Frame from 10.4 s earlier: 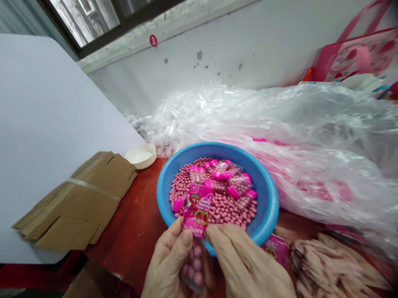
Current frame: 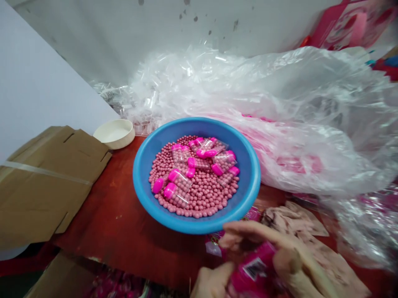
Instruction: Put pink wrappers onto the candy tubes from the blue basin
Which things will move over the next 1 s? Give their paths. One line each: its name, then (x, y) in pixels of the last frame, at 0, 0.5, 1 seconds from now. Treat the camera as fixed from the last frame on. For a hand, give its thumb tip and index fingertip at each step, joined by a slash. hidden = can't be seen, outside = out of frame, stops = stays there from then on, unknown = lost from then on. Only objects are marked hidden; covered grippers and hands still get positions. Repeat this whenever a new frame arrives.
left hand: (255, 297)/(253, 292) (259, 257)/(259, 242) (256, 249)/(257, 241)

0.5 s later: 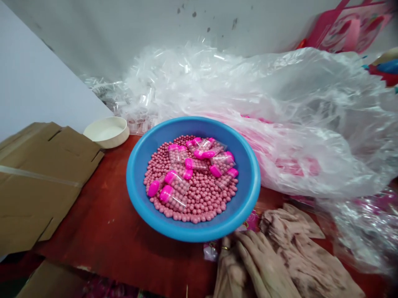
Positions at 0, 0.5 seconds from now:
left hand: (258, 263)/(258, 246) (254, 253)/(255, 244)
right hand: (244, 250)/(229, 240) (239, 250)/(228, 229)

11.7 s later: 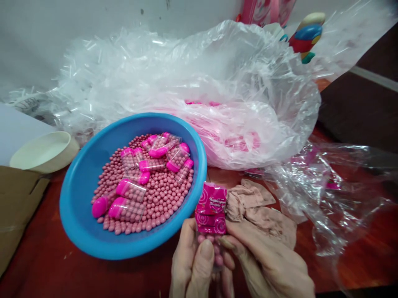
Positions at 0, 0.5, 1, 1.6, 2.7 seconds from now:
clear tube of pink candies: hidden (209, 240) (214, 243) (212, 237) (217, 250)
pink printed wrapper sleeve: (211, 209) (208, 204) (211, 209) (227, 218) (221, 218)
right hand: (231, 233)/(221, 222) (223, 234)/(217, 234) (222, 243)/(222, 244) (236, 206)/(239, 209) (222, 239)/(212, 226)

